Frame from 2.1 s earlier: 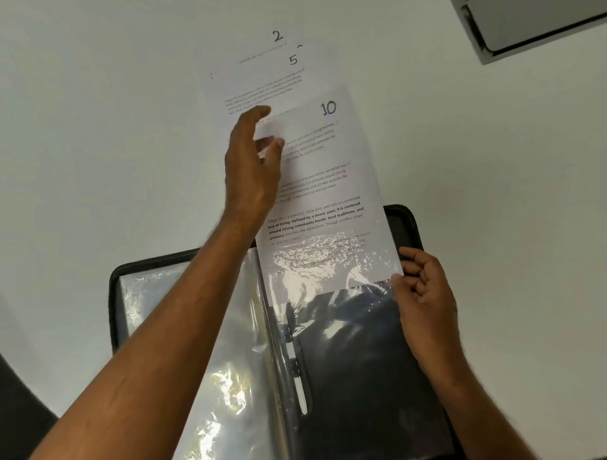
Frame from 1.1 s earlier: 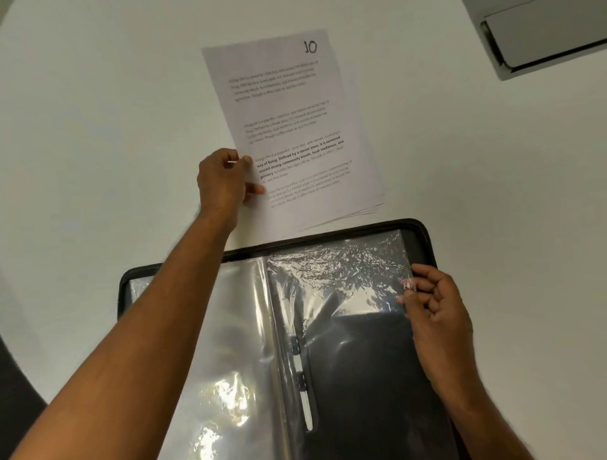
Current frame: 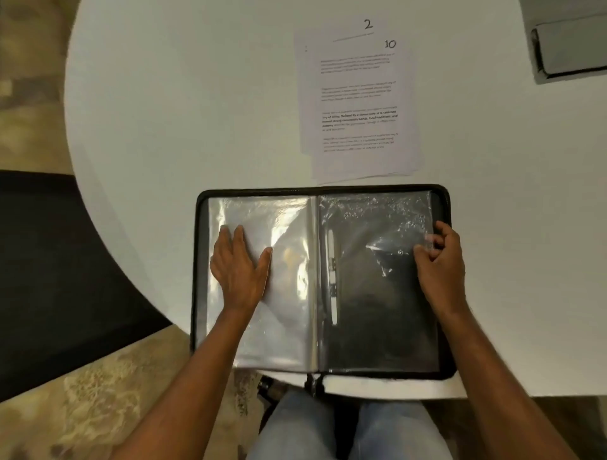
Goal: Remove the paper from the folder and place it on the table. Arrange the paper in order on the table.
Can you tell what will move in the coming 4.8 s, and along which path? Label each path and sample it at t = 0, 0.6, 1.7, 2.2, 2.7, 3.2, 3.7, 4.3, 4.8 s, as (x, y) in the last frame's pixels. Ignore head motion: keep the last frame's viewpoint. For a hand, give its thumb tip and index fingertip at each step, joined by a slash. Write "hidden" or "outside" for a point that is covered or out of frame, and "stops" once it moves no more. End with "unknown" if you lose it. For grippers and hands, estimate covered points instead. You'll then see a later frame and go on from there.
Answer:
printed sheet numbered 10: (359, 106) (359, 106) (359, 106) (359, 106) (359, 106) (355, 100) (356, 101) (356, 104) (370, 186)
stack of numbered printed sheets: (358, 102) (358, 102) (358, 102) (358, 102) (358, 102) (354, 99) (356, 100) (357, 103) (372, 178)
printed sheet numbered 2: (341, 33) (341, 33) (341, 33) (341, 33) (341, 33) (341, 31) (341, 29) (340, 36) (371, 80)
left hand: (266, 251)/(236, 233) (233, 285)/(212, 279) (382, 343)/(379, 316) (353, 296)/(358, 282) (305, 140)/(302, 132) (326, 108)/(303, 112) (334, 102)/(321, 109) (322, 124)/(322, 115) (326, 213)/(331, 195)
right hand: (419, 248)/(439, 225) (419, 316)/(446, 293) (437, 311)/(437, 300) (426, 288)/(440, 268) (420, 166)/(437, 148) (384, 128)/(415, 113) (384, 132)/(414, 110) (421, 119)/(434, 112) (431, 188)/(430, 176)

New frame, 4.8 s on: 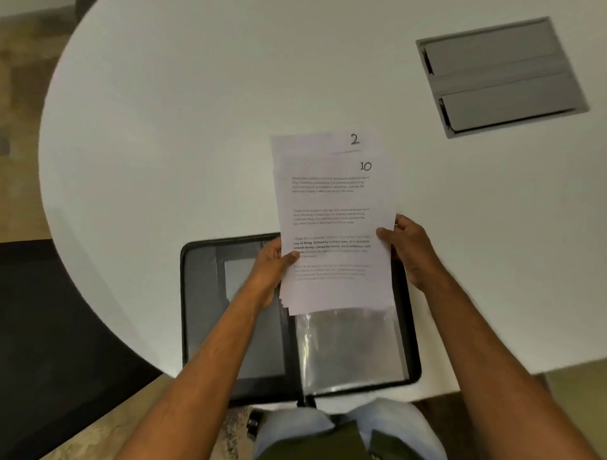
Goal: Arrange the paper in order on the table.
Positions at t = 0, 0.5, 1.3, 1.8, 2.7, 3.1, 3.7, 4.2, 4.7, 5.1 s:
printed sheet numbered 10: (333, 232) (432, 257) (521, 280) (519, 275) (357, 298) (305, 304) (256, 319) (242, 319) (247, 316) (234, 301)
stack of numbered printed sheets: (334, 226) (435, 245) (524, 281) (521, 275) (365, 297) (320, 302) (274, 316) (263, 316) (262, 311) (244, 295)
printed sheet numbered 1: hidden hidden hidden hidden hidden hidden hidden (323, 261) (313, 256) (288, 234)
printed sheet numbered 2: (324, 145) (445, 183) hidden hidden hidden hidden hidden hidden hidden hidden
printed sheet numbered 3: hidden hidden hidden hidden hidden (385, 257) (343, 253) hidden hidden hidden
left hand: (300, 257)/(303, 242) (379, 268)/(383, 249) (470, 272)/(470, 254) (465, 276)/(463, 265) (313, 306)/(310, 290) (269, 316)/(274, 295) (223, 321)/(235, 300) (215, 319)/(226, 298) (218, 324)/(229, 301) (204, 309)/(211, 293)
right hand: (380, 232)/(378, 221) (488, 284)/(491, 265) (565, 294)/(563, 278) (561, 290)/(557, 278) (437, 287)/(428, 296) (377, 300)/(379, 293) (322, 304)/(312, 300) (316, 297)/(344, 319) (320, 281)/(310, 287) (302, 247)/(296, 256)

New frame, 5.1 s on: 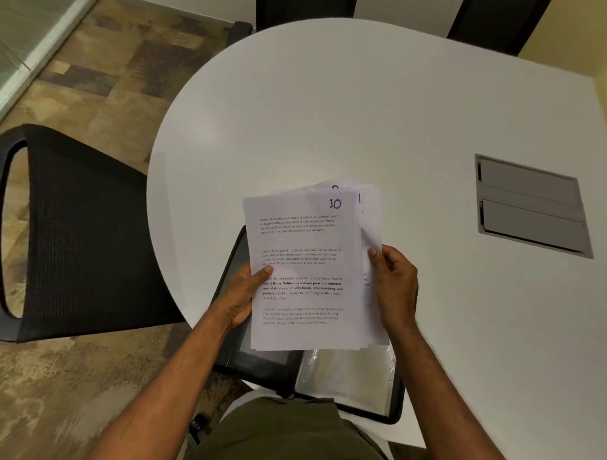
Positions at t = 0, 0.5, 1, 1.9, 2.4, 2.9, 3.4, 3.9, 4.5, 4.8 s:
printed sheet numbered 10: (304, 271) (276, 248) (273, 266) (274, 267) (273, 268) (273, 266) (285, 275) (287, 275) (287, 277) (288, 283)
stack of numbered printed sheets: (314, 269) (280, 247) (277, 266) (278, 266) (277, 266) (278, 265) (292, 272) (296, 272) (297, 275) (296, 281)
printed sheet numbered 1: (371, 237) (331, 212) (332, 179) (306, 158) (298, 158) stops
left hand: (272, 270)/(278, 262) (250, 251)/(255, 245) (249, 261)/(253, 258) (249, 262)/(253, 260) (248, 263)/(252, 261) (249, 262)/(254, 259) (258, 277)/(264, 272) (261, 278)/(266, 275) (261, 281)/(266, 276) (261, 285)/(267, 280)
right hand: (375, 251)/(366, 256) (354, 199)/(354, 203) (357, 177)/(359, 172) (300, 187)/(313, 172) (291, 187)/(304, 170) (338, 212)/(344, 202) (333, 268)/(330, 269) (340, 266)/(340, 264) (348, 268)/(355, 258) (335, 272)/(336, 275)

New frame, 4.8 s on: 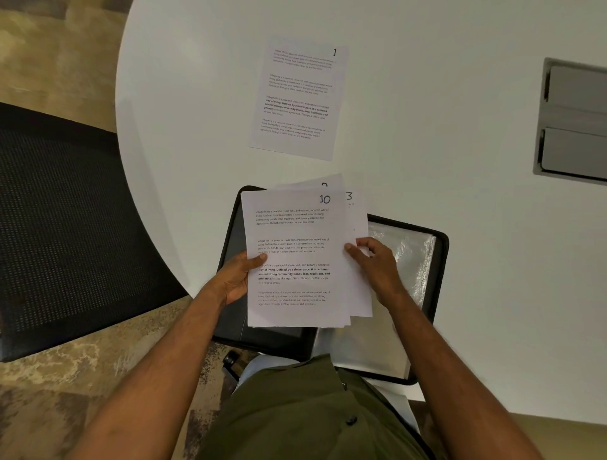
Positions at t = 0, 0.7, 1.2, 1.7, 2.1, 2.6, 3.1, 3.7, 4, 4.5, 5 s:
printed sheet numbered 10: (296, 258) (296, 248) (304, 247) (304, 250) (303, 273) (271, 286) (268, 279) (270, 281) (269, 276) stops
stack of numbered printed sheets: (304, 255) (299, 248) (305, 248) (306, 250) (303, 275) (304, 249) (311, 245) (313, 243) stops
printed sheet numbered 2: hidden (358, 225) (364, 225) (362, 161) (373, 183) (339, 227) (379, 171) (382, 148) (381, 125) (381, 116) (383, 111)
printed sheet numbered 3: (358, 237) hidden hidden (390, 157) (337, 199) (292, 235) (319, 234) (322, 232) stops
left hand: (267, 261)/(273, 253) (271, 250)/(272, 245) (278, 250)/(281, 245) (279, 250)/(281, 243) (277, 242)/(282, 243) (278, 248)/(280, 242) (282, 246)/(285, 240) stops
right hand: (350, 245)/(351, 247) (378, 232)/(378, 238) (370, 234)/(374, 232) (420, 198)/(416, 191) (402, 205)/(408, 202) (371, 231)/(372, 228) (413, 177)/(417, 176) (367, 184)/(385, 164) (366, 161)/(384, 140) (367, 150)/(386, 128) (379, 204)/(387, 192)

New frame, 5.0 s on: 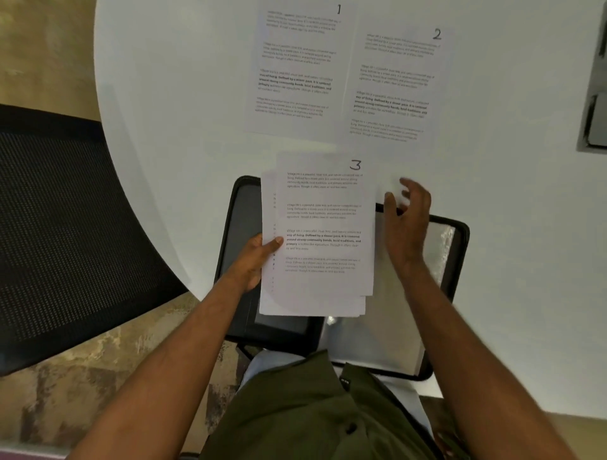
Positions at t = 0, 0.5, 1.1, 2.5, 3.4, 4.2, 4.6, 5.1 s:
printed sheet numbered 10: (270, 270) (295, 271) (334, 198) (367, 200) (422, 305) (539, 355) (582, 307) (554, 227)
stack of numbered printed sheets: (318, 235) (345, 244) (344, 222) (367, 200) (450, 328) (570, 369) (587, 307) (555, 227)
printed sheet numbered 3: (324, 224) (363, 230) (408, 170) (500, 95) stops
printed sheet numbered 4: hidden hidden hidden hidden (594, 393) outside outside outside
left hand: (283, 242)/(288, 235) (309, 242)/(315, 233) (328, 211)/(332, 203) (328, 213)/(334, 206) (388, 327)/(393, 302) (504, 382)/(505, 356) (540, 326)/(547, 309) (523, 236)/(515, 220)
right hand: (390, 197)/(399, 182) (397, 246)/(411, 242) (456, 192)/(461, 194) (430, 199)/(420, 200) (601, 370)/outside outside outside outside

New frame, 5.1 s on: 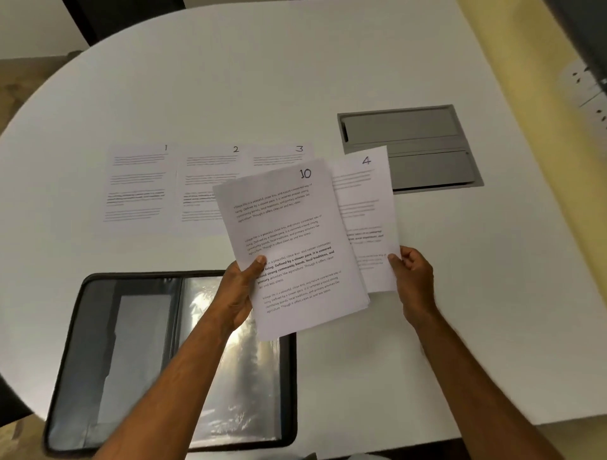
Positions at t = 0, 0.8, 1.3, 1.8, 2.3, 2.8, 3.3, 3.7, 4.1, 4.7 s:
printed sheet numbered 10: (292, 248) (297, 260) (316, 270) (352, 270) (367, 289) (340, 305) (320, 327) (313, 341) (303, 348) (289, 358)
stack of numbered printed sheets: (293, 248) (298, 260) (317, 270) (353, 270) (373, 286) (351, 301) (339, 322) (339, 336) (331, 341) (309, 354)
printed sheet numbered 4: (362, 220) (361, 179) (358, 177) (357, 165) stops
left hand: (266, 260)/(267, 250) (273, 264)/(273, 257) (292, 274)/(290, 266) (331, 276)/(328, 268) (343, 304)/(337, 289) (313, 323)/(315, 306) (290, 344)/(295, 323) (281, 352)/(287, 329) (272, 357)/(279, 334) (259, 367)/(267, 336)
right hand: (394, 254)/(394, 248) (396, 202)/(394, 201) (392, 201)/(392, 195) (408, 248)/(394, 254) (427, 288)/(440, 305) (426, 306)/(437, 325) (429, 335)/(436, 354) (413, 369)/(468, 397) (416, 375)/(448, 403) (410, 376)/(413, 334)

